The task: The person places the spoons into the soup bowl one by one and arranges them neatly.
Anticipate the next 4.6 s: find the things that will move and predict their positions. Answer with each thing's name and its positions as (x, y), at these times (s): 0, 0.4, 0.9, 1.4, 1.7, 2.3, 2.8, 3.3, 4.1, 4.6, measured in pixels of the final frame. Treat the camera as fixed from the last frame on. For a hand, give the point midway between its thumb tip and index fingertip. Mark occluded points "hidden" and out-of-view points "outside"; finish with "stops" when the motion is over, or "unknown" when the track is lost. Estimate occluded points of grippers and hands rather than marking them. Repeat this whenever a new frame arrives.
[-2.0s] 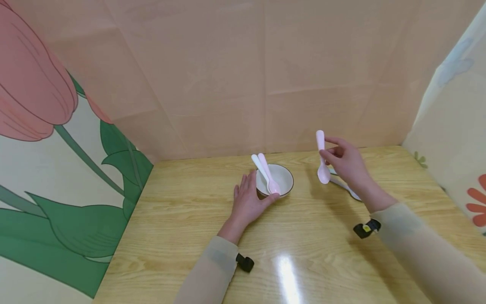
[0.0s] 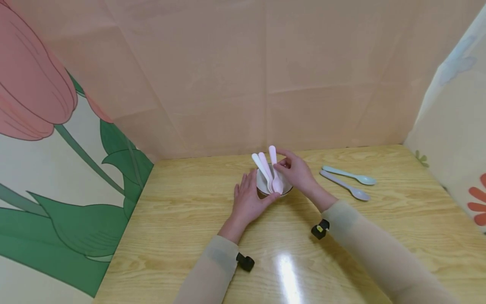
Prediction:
right hand: (284, 158) (283, 159) (282, 159) (282, 160) (283, 162) (284, 162) (294, 159) (311, 157) (339, 158) (350, 162)

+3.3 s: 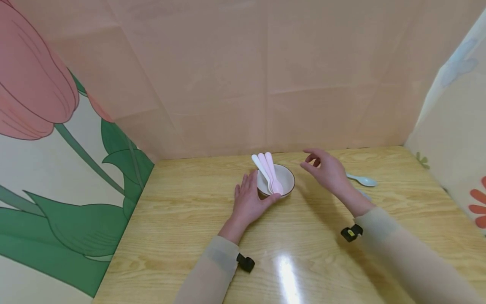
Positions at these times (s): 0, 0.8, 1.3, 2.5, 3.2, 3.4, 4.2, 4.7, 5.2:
light teal plastic spoon: (351, 177) (351, 177) (351, 177) (351, 177) (350, 174) (351, 174) (353, 172) (343, 167) (327, 167)
right hand: (312, 158) (339, 159) (351, 163) (355, 169) (354, 174) (354, 174) (355, 166) (348, 158) (338, 154)

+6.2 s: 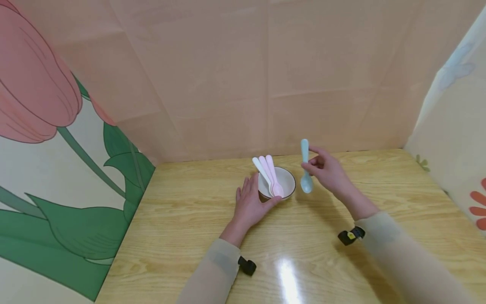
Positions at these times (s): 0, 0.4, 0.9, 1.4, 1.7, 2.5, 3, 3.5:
light teal plastic spoon: (306, 165) (298, 166) (287, 167) (283, 172) (281, 173) (278, 174) stops
right hand: (314, 155) (305, 155) (295, 157) (292, 160) (291, 161) (287, 163) (286, 166) (287, 168)

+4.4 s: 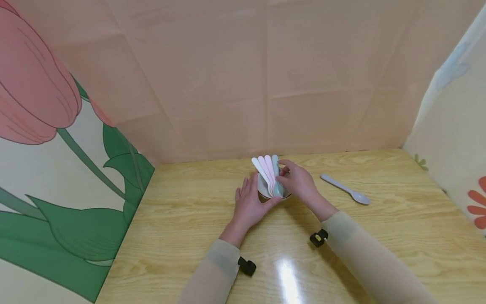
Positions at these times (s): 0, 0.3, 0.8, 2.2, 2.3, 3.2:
right hand: (287, 169) (290, 168) (307, 164) (339, 167) (340, 168) (345, 176)

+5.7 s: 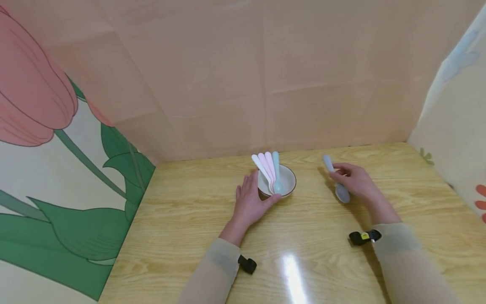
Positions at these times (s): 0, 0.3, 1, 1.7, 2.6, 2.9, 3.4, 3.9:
lavender-gray plastic spoon: (336, 178) (328, 175) (309, 166) (293, 163) (283, 169) (282, 169) (281, 172) (280, 173)
right hand: (339, 169) (332, 165) (316, 155) (305, 145) (293, 153) (292, 154) (291, 158) (292, 161)

